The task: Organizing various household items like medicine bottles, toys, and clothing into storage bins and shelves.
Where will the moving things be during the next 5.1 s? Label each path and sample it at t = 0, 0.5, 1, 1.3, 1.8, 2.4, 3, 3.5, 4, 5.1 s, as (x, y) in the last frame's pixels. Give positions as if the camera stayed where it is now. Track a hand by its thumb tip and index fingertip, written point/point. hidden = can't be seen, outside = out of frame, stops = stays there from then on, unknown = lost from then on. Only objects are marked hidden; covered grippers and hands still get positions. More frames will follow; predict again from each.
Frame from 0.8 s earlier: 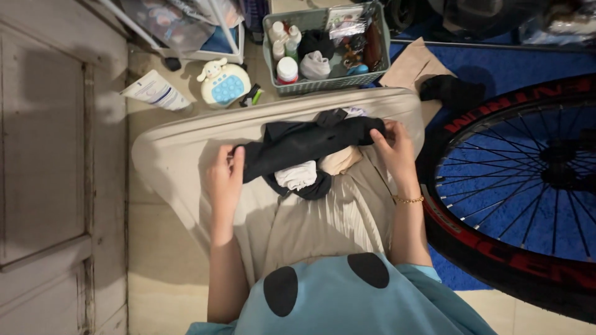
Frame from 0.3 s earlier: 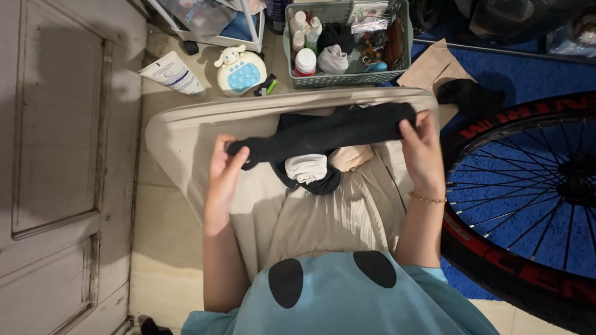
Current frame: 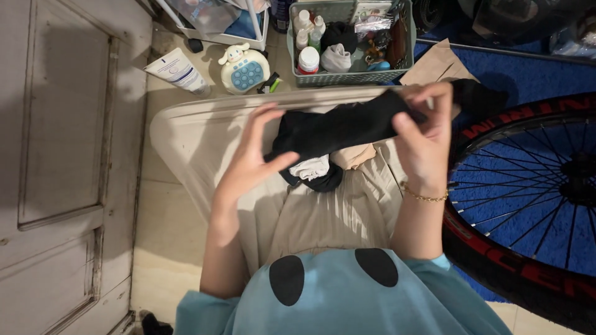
black split-toe sock: (343, 128) (280, 100) (311, 130) (327, 135) (326, 130) stops
black sock with yellow lettering: (477, 97) (477, 97) (477, 97) (477, 97) (477, 97) (474, 98) (465, 70) (362, 105) (339, 151) (329, 173)
left hand: (291, 149)/(275, 112) (293, 122)/(276, 80) (252, 140)/(238, 128) (261, 143)/(249, 133) (340, 170)/(337, 137) (334, 166)/(331, 136) (339, 160)/(344, 138) (356, 160)/(327, 120) (317, 151)/(320, 150) (302, 160)/(310, 159)
right hand: (403, 113)/(426, 100) (309, 171)/(311, 104) (389, 124)/(390, 118) (389, 123)/(397, 120) (358, 133)/(368, 132) (462, 87)/(470, 89) (458, 86)/(466, 81) (358, 139)/(366, 127) (350, 152)/(347, 151) (350, 159)/(329, 156)

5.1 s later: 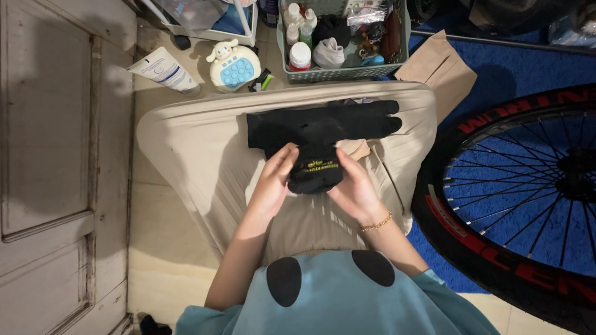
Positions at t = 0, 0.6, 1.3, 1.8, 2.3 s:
black sock with yellow lettering: (315, 169) (295, 184) (259, 202) (311, 164) (324, 161)
left hand: (292, 153)/(301, 151) (275, 203)/(270, 201) (221, 210)/(214, 203) (241, 188)/(231, 177) (257, 188)/(245, 186)
right hand: (341, 152)/(320, 149) (292, 214)/(293, 191) (273, 232)/(275, 213) (377, 149)/(377, 145) (397, 144)/(389, 140)

